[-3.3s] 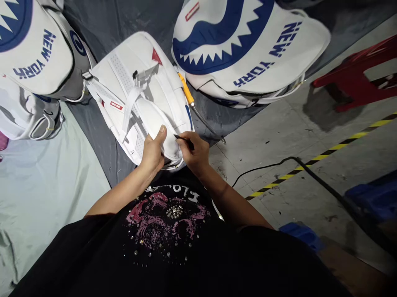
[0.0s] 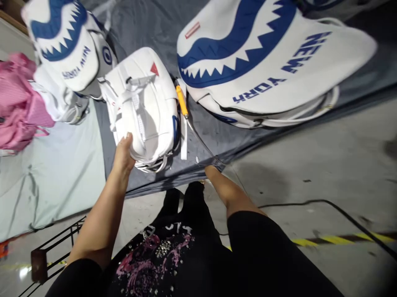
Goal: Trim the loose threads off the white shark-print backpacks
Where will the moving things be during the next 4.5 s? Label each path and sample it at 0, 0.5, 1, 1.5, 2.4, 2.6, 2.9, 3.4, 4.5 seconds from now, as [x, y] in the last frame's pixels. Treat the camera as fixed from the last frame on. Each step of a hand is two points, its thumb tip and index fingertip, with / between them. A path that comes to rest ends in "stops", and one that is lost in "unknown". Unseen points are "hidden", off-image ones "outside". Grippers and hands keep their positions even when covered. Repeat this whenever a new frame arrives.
white shark-print backpack: [141, 109] [131, 112] [122, 112] [121, 107] [124, 105] [123, 105] [122, 105] [124, 106] [124, 108]
left hand: [132, 131]/[135, 130] [132, 134]/[136, 133] [135, 132]/[140, 136] [134, 131]/[141, 133] [149, 139]/[144, 131] [147, 137]/[144, 131] [141, 133]/[142, 131] [143, 134]/[144, 131] [132, 128]/[136, 125]

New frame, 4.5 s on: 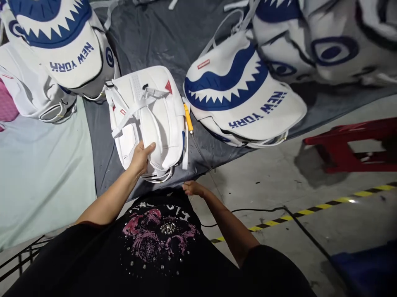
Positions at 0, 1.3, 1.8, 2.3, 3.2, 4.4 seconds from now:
yellow air blow gun: [188, 117] [214, 121] [222, 130] [212, 106] [186, 170] [187, 188]
left hand: [158, 144]/[155, 138] [157, 139]/[157, 141] [160, 138]/[160, 140] [168, 139]/[163, 133] unknown

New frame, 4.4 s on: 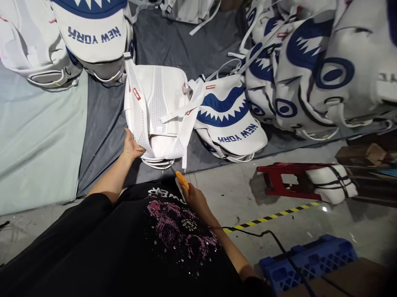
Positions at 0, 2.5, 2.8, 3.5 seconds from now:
white shark-print backpack: [160, 114] [154, 113] [143, 105] [143, 116]
yellow air blow gun: [182, 181] hidden [174, 162] [189, 153]
left hand: [126, 127]/[146, 130] [183, 128]/[178, 132] [151, 92]/[147, 103] [152, 99]/[150, 112]

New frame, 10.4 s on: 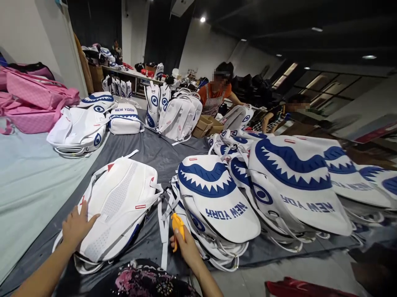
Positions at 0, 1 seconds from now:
white shark-print backpack: [115, 210] [118, 220]
left hand: [96, 212]/[84, 201] [85, 232]/[71, 224]

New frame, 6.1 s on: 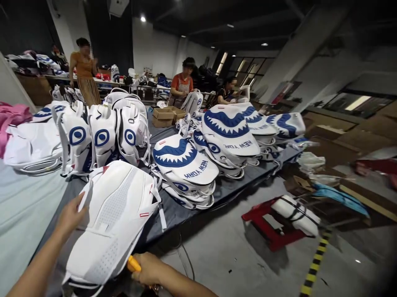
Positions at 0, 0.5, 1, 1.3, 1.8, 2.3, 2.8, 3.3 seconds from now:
white shark-print backpack: hidden [121, 208] [121, 202] [120, 202] [118, 202] [116, 205] [118, 200] [124, 201]
yellow air blow gun: [134, 264] [180, 246] [143, 202] [134, 178] [110, 186] [129, 179] [161, 177] [171, 190]
right hand: [137, 278]/[133, 268] [182, 248]/[175, 249] [140, 204]/[142, 204] [130, 180]/[137, 183] [107, 184]/[115, 186] [124, 185]/[134, 187] [157, 179]/[165, 181] [167, 190]/[171, 196]

